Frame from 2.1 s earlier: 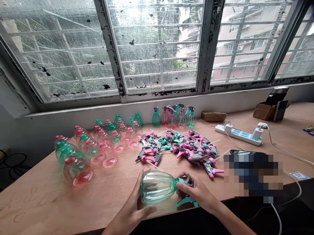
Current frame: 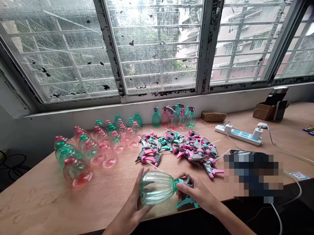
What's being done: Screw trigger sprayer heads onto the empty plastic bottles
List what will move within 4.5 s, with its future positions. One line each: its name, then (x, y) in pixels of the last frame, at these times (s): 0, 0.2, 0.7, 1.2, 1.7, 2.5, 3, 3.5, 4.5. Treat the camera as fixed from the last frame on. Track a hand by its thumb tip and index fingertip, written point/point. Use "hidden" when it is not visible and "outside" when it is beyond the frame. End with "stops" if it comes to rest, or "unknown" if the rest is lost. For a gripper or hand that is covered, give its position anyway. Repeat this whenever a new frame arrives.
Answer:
green plastic bottle: (158, 187) (158, 187) (158, 188) (158, 187) (158, 187) (158, 187) (158, 188) (159, 188) (157, 194)
teal and grey trigger sprayer head: (187, 189) (187, 189) (187, 189) (187, 189) (187, 190) (187, 189) (187, 189) (187, 190) (194, 200)
left hand: (151, 201)/(141, 169) (153, 203)/(142, 169) (153, 202)/(142, 169) (153, 203)/(142, 170) (153, 203)/(142, 170) (153, 202)/(142, 169) (154, 204)/(142, 169) (152, 204)/(143, 170) (152, 216)/(141, 173)
right hand: (177, 184)/(177, 183) (177, 184)/(177, 183) (177, 185)/(177, 183) (177, 185)/(177, 183) (177, 185)/(177, 184) (177, 185)/(177, 183) (177, 184)/(177, 183) (177, 184)/(177, 183) (180, 207)/(181, 195)

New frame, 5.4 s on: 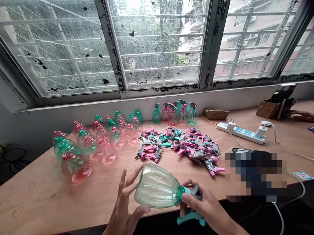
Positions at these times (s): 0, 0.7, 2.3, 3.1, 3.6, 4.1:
green plastic bottle: (158, 187) (160, 195) (161, 117) (160, 121) stops
teal and grey trigger sprayer head: (193, 199) (193, 195) (165, 106) (161, 109) stops
pink plastic bottle: (108, 153) (108, 153) (108, 153) (108, 153) (108, 153) (159, 183)
left hand: (146, 209)/(144, 182) (151, 218)/(138, 178) unknown
right hand: (182, 192)/(182, 195) (186, 194)/(184, 194) (165, 108)/(167, 107) (161, 111)/(166, 103) (182, 144)/(180, 140) (178, 145)/(179, 144)

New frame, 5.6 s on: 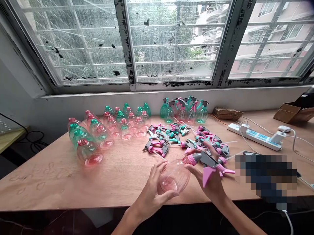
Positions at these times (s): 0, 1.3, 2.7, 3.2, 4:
pink plastic bottle: (174, 178) (167, 170) (171, 174) (170, 174) (172, 177)
pink and grey trigger sprayer head: hidden (196, 177) (198, 180) (198, 183) (200, 179)
left hand: (177, 193)/(168, 163) (166, 179)/(154, 153) (167, 178)/(163, 158) (163, 171)/(165, 167) (171, 192)/(156, 155)

